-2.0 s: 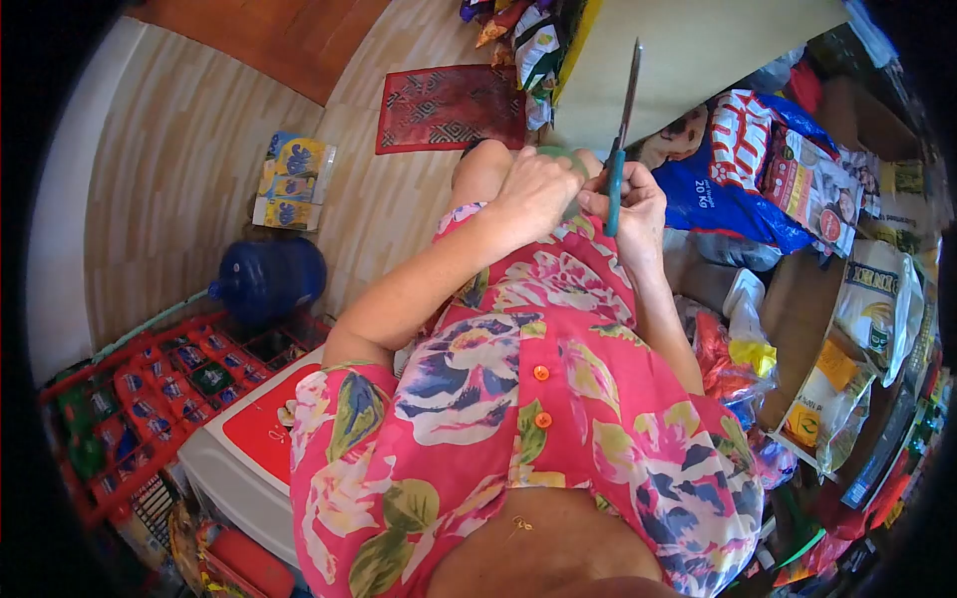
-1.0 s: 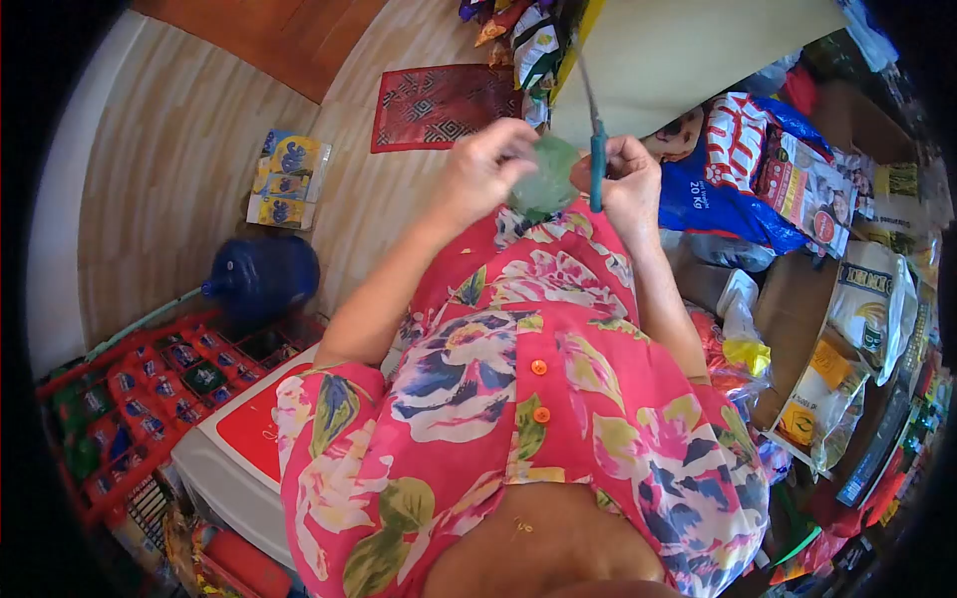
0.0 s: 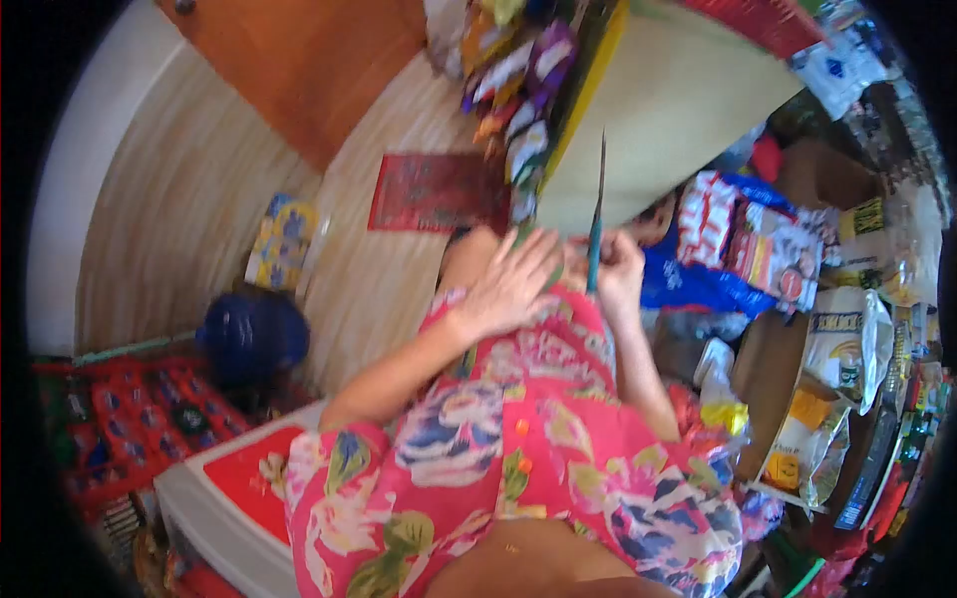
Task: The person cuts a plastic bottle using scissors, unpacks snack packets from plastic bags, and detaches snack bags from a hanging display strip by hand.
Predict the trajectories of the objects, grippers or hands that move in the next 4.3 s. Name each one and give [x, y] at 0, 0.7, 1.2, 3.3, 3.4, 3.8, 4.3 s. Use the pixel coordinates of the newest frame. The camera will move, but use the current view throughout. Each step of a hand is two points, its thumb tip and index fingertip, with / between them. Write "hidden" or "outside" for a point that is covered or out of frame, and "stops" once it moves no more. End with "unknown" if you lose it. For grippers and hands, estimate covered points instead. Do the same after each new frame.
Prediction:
teal-handled scissors: [597, 218] [592, 232] [580, 232] hidden hidden [342, 296] [505, 202]
cut green plastic bottle: [538, 257] [553, 253] [552, 257] hidden hidden [156, 563] [156, 563]
right hand: [577, 253]/[589, 244] [575, 274]/[593, 261] [564, 272]/[577, 260] unknown

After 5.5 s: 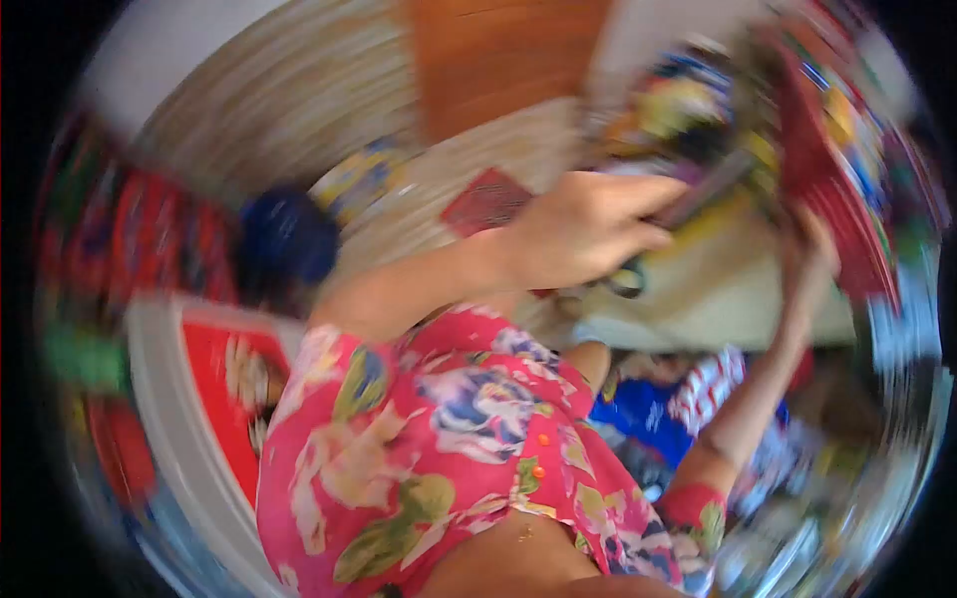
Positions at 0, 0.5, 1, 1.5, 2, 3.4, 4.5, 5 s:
teal-handled scissors: [665, 221] outside [234, 573] hidden hidden hidden hidden hidden
small metal clip: hidden [489, 282] [471, 315] [520, 267] [539, 271] [476, 80] [743, 70] outside
left hand: [654, 239]/[677, 193] [150, 505]/[116, 511] [221, 581]/[222, 581] [205, 588]/outside [359, 338]/[360, 316] [338, 269]/[340, 273] [573, 100]/[590, 102] outside
right hand: [785, 217]/[788, 202] [511, 274]/[509, 275] [474, 307]/[462, 289] [527, 271]/[520, 250] [544, 268]/[540, 263] [481, 81]/[479, 85] [750, 71]/[750, 78] outside

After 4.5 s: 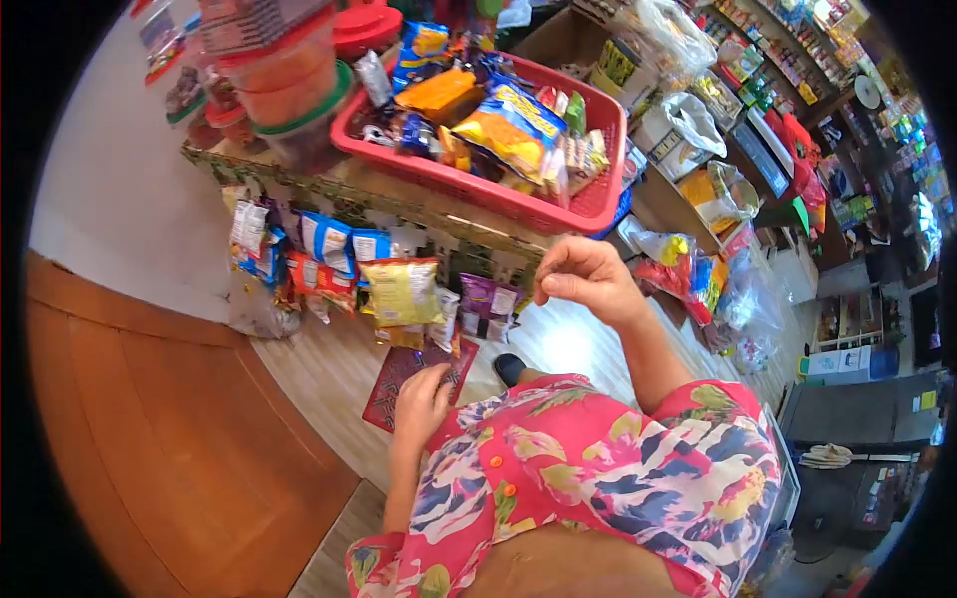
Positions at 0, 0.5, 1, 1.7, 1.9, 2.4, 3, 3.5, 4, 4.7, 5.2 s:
clear plastic bag of red and yellow snack packets: [755, 570] [755, 570] [755, 570] [755, 570] [755, 570] [755, 570] [755, 570] [769, 558] [765, 576] [818, 538] [780, 509]
small metal clip: [540, 292] [375, 437] [372, 577] outside outside hidden hidden hidden hidden hidden [752, 564]
left hand: [451, 387]/[446, 370] [362, 536]/[344, 534] outside outside outside outside [768, 579]/[780, 566] [749, 573]/[755, 560] [769, 573]/[774, 572] [865, 491]/[860, 500] [770, 517]/[764, 509]
right hand: [548, 288]/[542, 281] [383, 434]/[379, 428] [380, 581]/[376, 576] outside outside outside outside outside outside outside [742, 553]/[747, 543]

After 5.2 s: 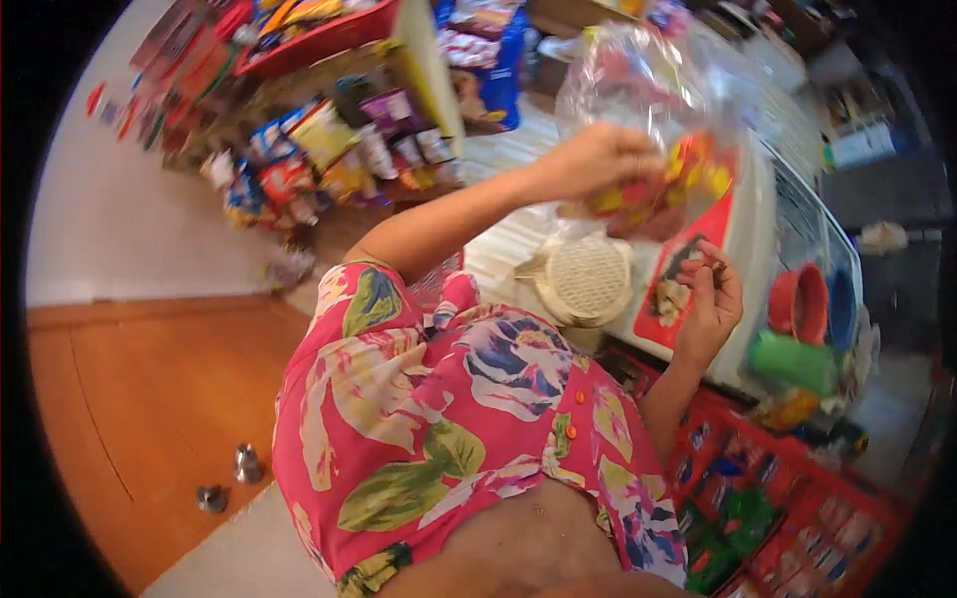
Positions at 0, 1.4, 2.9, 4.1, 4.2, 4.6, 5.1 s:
clear plastic bag of red and yellow snack packets: [650, 142] [425, 204] [490, 221] [347, 263] [344, 268] [319, 273] [377, 232]
cream plastic stool: [586, 278] [586, 278] [701, 300] hidden hidden hidden hidden
small metal clip: [706, 263] [574, 185] hidden [598, 251] [562, 239] hidden hidden
left hand: [579, 140]/[583, 144] [399, 269]/[408, 258] [444, 287]/[457, 278] [363, 350]/[369, 333] [356, 358]/[361, 342] [355, 333]/[355, 328] [422, 349]/[414, 349]
right hand: [651, 242]/[655, 226] [570, 189]/[578, 190] [650, 266]/[650, 265] [589, 258]/[597, 259] [557, 245]/[567, 243] [383, 276]/[384, 264] [402, 268]/[401, 255]

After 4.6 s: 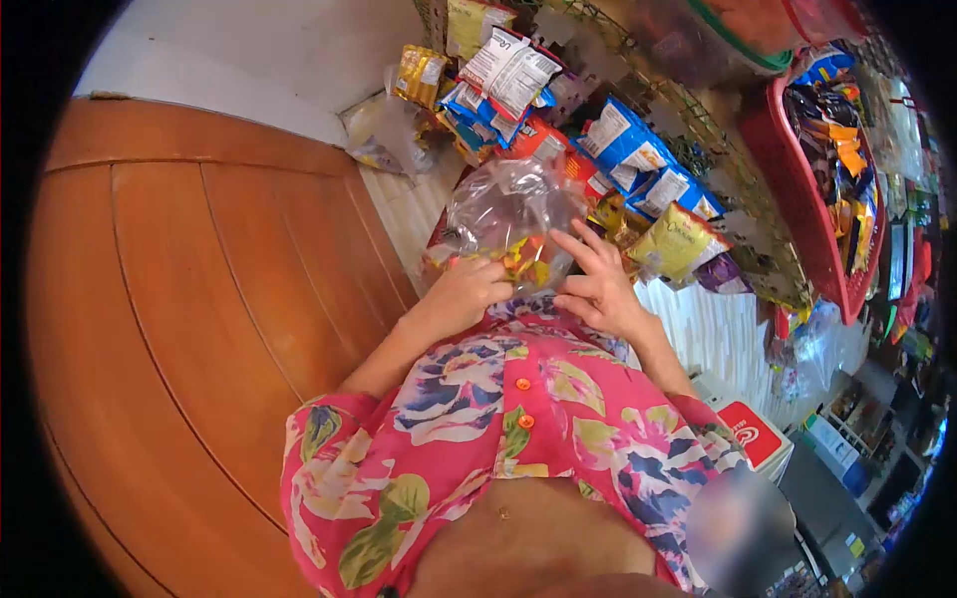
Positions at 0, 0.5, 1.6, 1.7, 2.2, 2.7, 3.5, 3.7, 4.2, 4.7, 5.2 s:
clear plastic bag of red and yellow snack packets: [508, 227] [557, 228] [552, 264] [575, 268] [627, 255] [621, 253] [620, 271] [626, 261] [638, 249] [597, 256] [618, 275]
left hand: [496, 294]/[503, 293] [463, 290]/[455, 284] [500, 350]/[497, 344] [478, 330]/[475, 323] [603, 245]/[613, 229] [603, 226]/[604, 223] [581, 246]/[576, 232] [582, 260]/[578, 246] [547, 247]/[546, 236] [548, 278]/[544, 258] [605, 317]/[597, 322]
right hand: [569, 292]/[575, 284] [553, 268]/[563, 262] [560, 330]/[559, 326] [576, 332]/[577, 326] [639, 257]/[646, 249] [633, 246]/[634, 241] [644, 297]/[649, 293] [619, 309]/[616, 303] [611, 316]/[606, 308] [583, 327]/[586, 318] [590, 315]/[587, 304]

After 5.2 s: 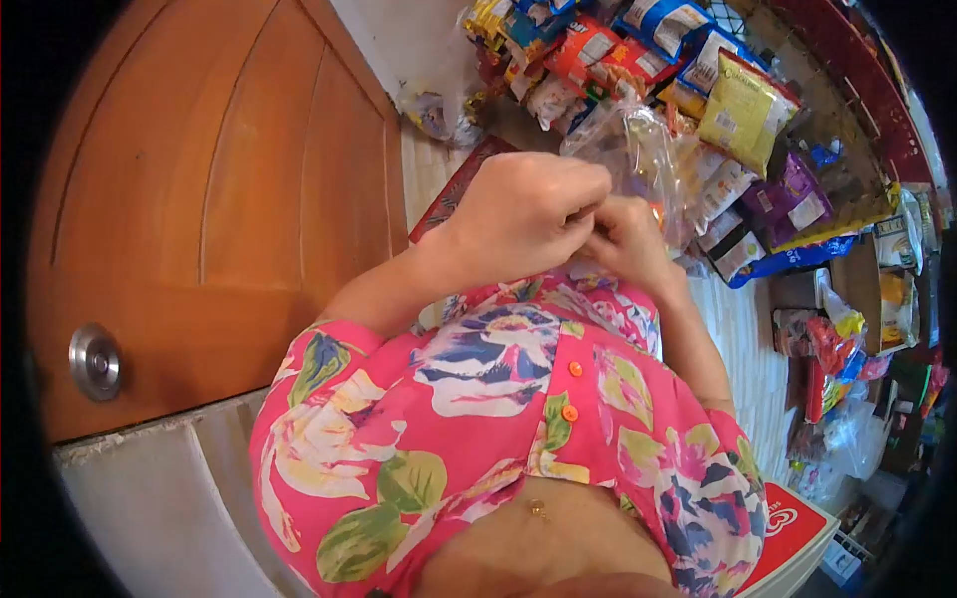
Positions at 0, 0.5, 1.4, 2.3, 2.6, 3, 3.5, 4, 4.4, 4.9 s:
clear plastic bag of red and yellow snack packets: [628, 176] [615, 161] [639, 178] [642, 209] [637, 221] [634, 214] [666, 184] [806, 251] [853, 294] [939, 291]
small metal clip: hidden hidden hidden [895, 237] [891, 228] [891, 230] [895, 240] [860, 266] [902, 353] hidden
left hand: [589, 203]/[570, 199] [546, 160]/[538, 150] [555, 155]/[556, 131] [561, 236]/[567, 229] [558, 238]/[563, 233] [553, 235]/[566, 231] [593, 189]/[597, 187] [790, 191]/[801, 189] [873, 241]/[878, 241] unknown
right hand: [570, 231]/[569, 214] [573, 205]/[577, 201] [555, 243]/[562, 235] [896, 230]/[892, 228] [893, 226]/[891, 222] [892, 221]/[889, 222] [900, 230]/[889, 228] [854, 261]/[848, 254] [900, 342]/[892, 333] unknown

